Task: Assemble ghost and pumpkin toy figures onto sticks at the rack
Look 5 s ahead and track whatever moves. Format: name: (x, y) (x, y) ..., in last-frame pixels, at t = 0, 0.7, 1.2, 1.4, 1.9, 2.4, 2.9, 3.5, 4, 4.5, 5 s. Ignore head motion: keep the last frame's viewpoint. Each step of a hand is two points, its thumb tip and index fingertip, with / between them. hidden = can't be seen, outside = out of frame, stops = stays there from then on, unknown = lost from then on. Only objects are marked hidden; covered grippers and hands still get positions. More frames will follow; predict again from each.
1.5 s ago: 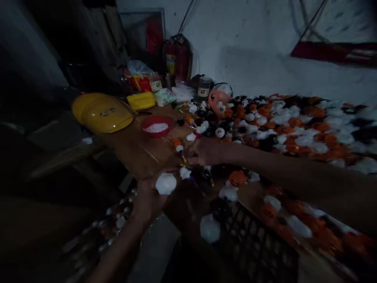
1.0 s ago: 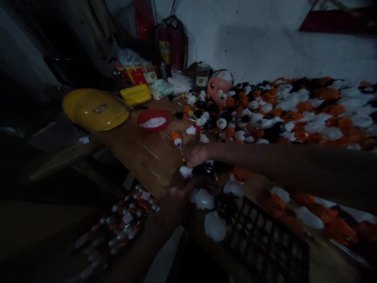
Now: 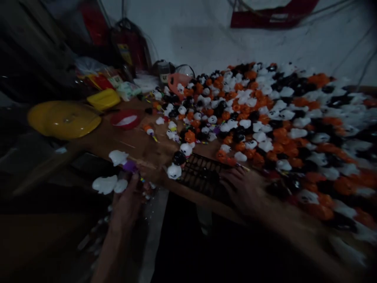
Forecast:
white ghost stick toy with white collar: (107, 186) (148, 210) (152, 227) (153, 224) (154, 227) (157, 213) (160, 213) (158, 209) (154, 228) (180, 223) (169, 208)
white ghost stick toy with purple collar: (121, 160) (147, 192) (150, 210) (151, 206) (156, 206) (160, 194) (160, 191) (158, 191) (159, 205) (204, 186) (198, 158)
black ghost stick toy: (211, 175) (212, 171) (219, 180) (212, 180) (211, 179) (200, 170) (192, 165) (187, 174) (183, 174) stops
left hand: (143, 177)/(140, 172) (170, 195)/(173, 189) (172, 213)/(172, 209) (174, 210)/(176, 207) (176, 214)/(180, 211) (180, 201)/(177, 197) (179, 200)/(182, 198) (179, 200)/(177, 194) (177, 217)/(176, 215) (198, 210)/(190, 206) (186, 197)/(186, 194)
right hand: (224, 185)/(221, 181) (223, 187)/(219, 197) (213, 201)/(212, 203) (210, 198)/(211, 205) (213, 197)/(212, 194) (193, 184)/(194, 184) (187, 181)/(189, 184) (188, 184)/(192, 189) (192, 200)/(188, 191) (198, 199)/(193, 204) (195, 171)/(192, 170)

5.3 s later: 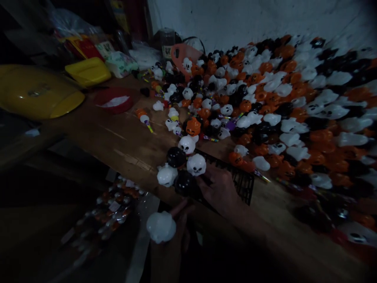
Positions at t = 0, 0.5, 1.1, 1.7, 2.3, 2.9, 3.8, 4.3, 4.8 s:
white ghost stick toy with white collar: (161, 226) (160, 227) (168, 223) (232, 156) (242, 145) (253, 175) (277, 183) (295, 195) (265, 181)
white ghost stick toy with purple collar: (196, 165) (191, 169) (189, 162) (191, 165) stops
orange pumpkin figure: hidden hidden (235, 161) (235, 161) (235, 156) (251, 181) (275, 213) (287, 222) (275, 210)
toy stick with orange collar: hidden hidden hidden hidden (286, 164) (311, 199) (319, 232) (309, 234) (309, 224)
left hand: (182, 210)/(184, 203) (186, 210)/(187, 203) (194, 216)/(188, 204) (249, 167)/(242, 176) (266, 160)/(252, 153) (288, 199)/(271, 177) (299, 211)/(287, 213) (307, 226)/(294, 232) (287, 207)/(279, 207)
right hand: (198, 176)/(193, 178) (194, 179)/(192, 180) (191, 177)/(188, 174) (261, 176)/(255, 167) (298, 175)/(282, 171) (336, 216)/(312, 202) (353, 247)/(312, 224) (333, 254)/(313, 243) (340, 244)/(311, 225)

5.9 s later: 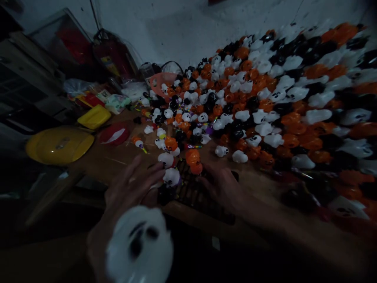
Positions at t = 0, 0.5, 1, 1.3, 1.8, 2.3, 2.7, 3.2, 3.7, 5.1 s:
white ghost stick toy with white collar: hidden hidden (57, 272) (76, 243) (89, 257) (128, 277) (204, 148) (187, 146) (189, 149) (183, 148)
orange pumpkin figure: (193, 157) (188, 153) (181, 153) (182, 162) (175, 162) stops
toy stick with orange collar: (196, 168) (187, 164) (182, 163) (183, 169) hidden hidden hidden hidden hidden (182, 165)
right hand: (202, 179)/(198, 174) (186, 171)/(184, 169) (182, 170)/(182, 170) (184, 172)/(184, 171) (191, 180)/(188, 176) outside (206, 167)/(201, 163) (188, 160)/(186, 160) (191, 162)/(189, 160) (285, 181)/(280, 176)

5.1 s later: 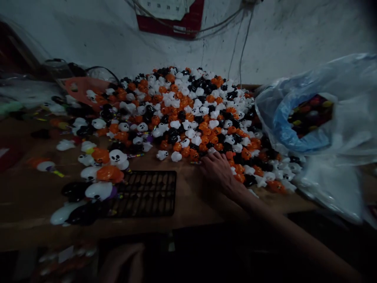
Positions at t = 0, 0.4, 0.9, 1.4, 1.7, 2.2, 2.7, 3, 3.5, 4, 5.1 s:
orange pumpkin figure: (194, 156) (194, 156) (199, 163) (190, 163) (171, 179) (174, 181) (179, 180) (182, 181) (179, 176) (159, 203) (135, 196)
toy stick with red collar: hidden hidden (250, 149) (214, 172) (189, 186) (182, 188) (183, 188) (183, 186) (184, 181) (168, 208) (134, 209)
left hand: (163, 240)/(166, 225) (191, 174)/(195, 159) (209, 163)/(208, 159) (195, 154)/(193, 156) (168, 166)/(176, 167) (169, 170)/(176, 174) (175, 170)/(182, 174) (179, 172)/(184, 176) (177, 166)/(179, 168) (171, 214)/(151, 195) (117, 239)/(116, 224)
right hand: (204, 168)/(202, 165) (201, 168)/(197, 167) (245, 155)/(243, 151) (218, 179)/(213, 181) (193, 193)/(190, 194) (186, 195)/(185, 193) (189, 194)/(187, 194) (189, 194)/(182, 185) (188, 190)/(183, 183) (174, 210)/(168, 210) (130, 217)/(130, 213)

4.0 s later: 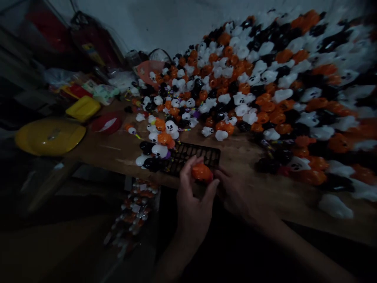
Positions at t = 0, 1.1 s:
orange pumpkin figure: (201, 171) (181, 161)
toy stick with red collar: (209, 178) (181, 170)
left hand: (213, 183)/(195, 161) (169, 187)/(168, 177)
right hand: (214, 182)/(209, 180) (178, 175)/(178, 173)

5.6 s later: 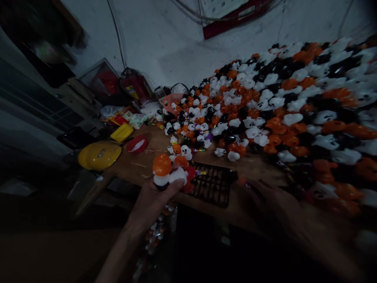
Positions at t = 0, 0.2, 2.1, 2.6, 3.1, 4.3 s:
bunch of orange and white stick toys: (170, 172) (180, 176) hidden hidden hidden (178, 169)
black stick toy with orange collar: (236, 178) (232, 176) hidden (212, 168) (196, 168) (192, 173)
left hand: (185, 180)/(181, 177) (192, 186)/(186, 195) unknown
right hand: (251, 189)/(246, 185) (253, 188)/(246, 177) (218, 178)/(215, 177) (218, 179)/(216, 180) (195, 179)/(194, 180) (192, 183)/(192, 176)

